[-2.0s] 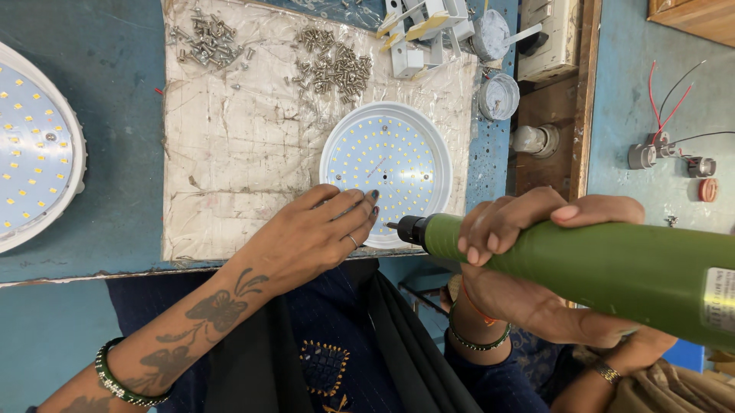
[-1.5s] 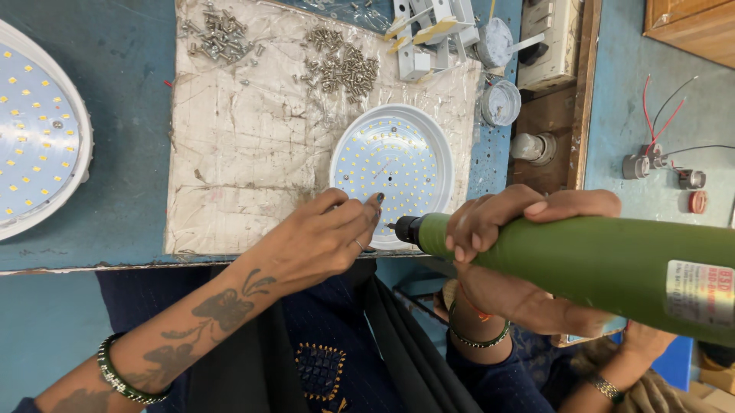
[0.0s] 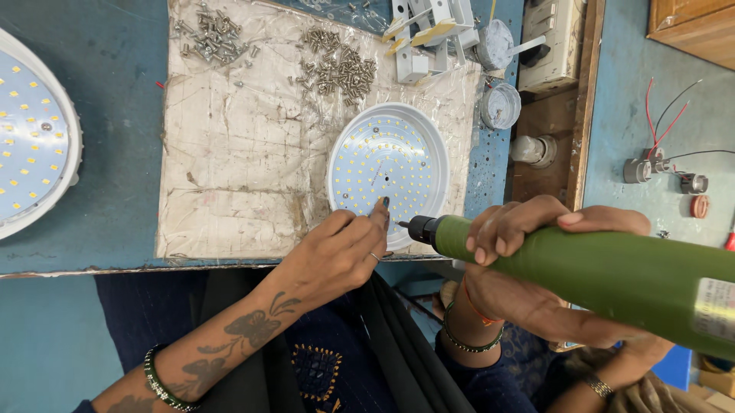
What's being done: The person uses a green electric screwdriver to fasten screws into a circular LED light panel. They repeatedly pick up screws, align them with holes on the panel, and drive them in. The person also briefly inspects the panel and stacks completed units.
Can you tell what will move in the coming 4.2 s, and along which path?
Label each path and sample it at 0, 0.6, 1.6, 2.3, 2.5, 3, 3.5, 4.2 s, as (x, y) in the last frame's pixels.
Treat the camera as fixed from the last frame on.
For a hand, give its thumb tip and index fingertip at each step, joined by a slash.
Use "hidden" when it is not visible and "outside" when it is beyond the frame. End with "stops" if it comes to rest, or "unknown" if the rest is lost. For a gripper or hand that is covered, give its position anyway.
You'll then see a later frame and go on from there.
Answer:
green electric screwdriver: (603, 273) (605, 270) (627, 269) (656, 198) (643, 191) (641, 185) (682, 201) (620, 142)
round white LED panel: (387, 178) (390, 176) (385, 188) (389, 186) (390, 183) (391, 181) (400, 197) (397, 192)
left hand: (369, 239)/(375, 221) (369, 239)/(375, 222) (364, 248)/(378, 223) (380, 248)/(405, 205) (381, 247)/(405, 204) (384, 247)/(404, 202) (385, 226)/(387, 179) (344, 165)/(344, 137)
right hand: (639, 348)/(570, 221) (638, 342)/(576, 228) (674, 330)/(601, 230) (678, 253)/(617, 162) (665, 243)/(605, 154) (666, 242)/(598, 148) (708, 255)/(641, 163) (634, 193)/(567, 104)

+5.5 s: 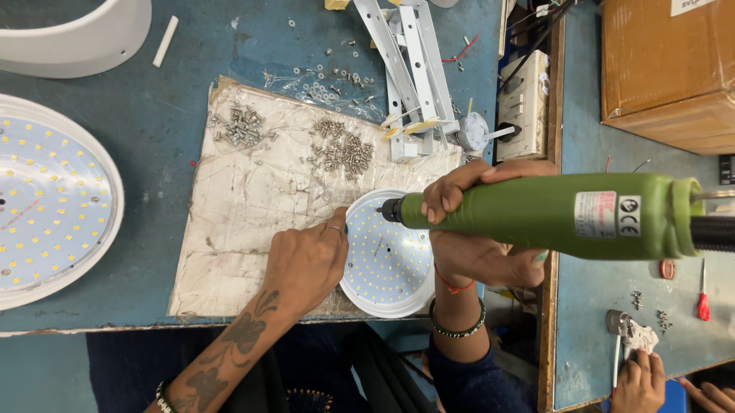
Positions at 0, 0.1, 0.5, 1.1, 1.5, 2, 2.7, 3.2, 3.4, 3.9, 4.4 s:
green electric screwdriver: (531, 213) (526, 203) (551, 242) (527, 271) (524, 273) (515, 271) (523, 240) (561, 264) (541, 264) (557, 270) (603, 274)
round white LED panel: (389, 252) (389, 251) (389, 254) (390, 249) (389, 247) (387, 243) (396, 239) (281, 223) (33, 210) (2, 197) (2, 197)
left hand: (342, 237)/(342, 207) (342, 236)/(340, 208) (341, 239)/(340, 210) (340, 237)/(338, 209) (338, 235)/(335, 206) (329, 234)/(330, 200) (337, 237)/(338, 204) (155, 271)/(161, 250) outside outside outside
right hand: (555, 265)/(489, 181) (548, 243)/(486, 172) (583, 304)/(513, 230) (546, 348)/(475, 248) (544, 349)/(474, 246) (527, 350)/(453, 238) (558, 306)/(486, 240) (628, 292)/(592, 256) (605, 281)/(576, 254) (619, 317)/(581, 281) (663, 353)/(608, 269)

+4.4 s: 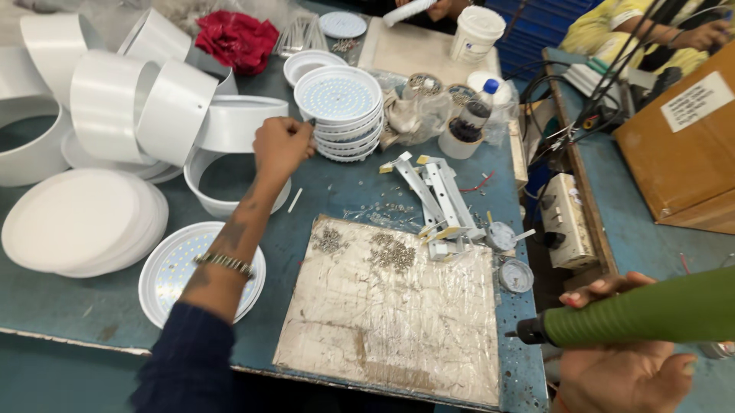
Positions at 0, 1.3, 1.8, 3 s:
green electric screwdriver: (660, 314) (663, 178) stops
round white LED panel: (338, 96) (425, 366) (426, 331) (423, 326)
left hand: (310, 123)/(311, 136) (378, 355)/(365, 377) (382, 330)/(372, 342) (380, 330)/(370, 339)
right hand: (693, 364)/(623, 294) (582, 353)/(587, 339) (449, 342)/(448, 312) (418, 362)/(406, 318)

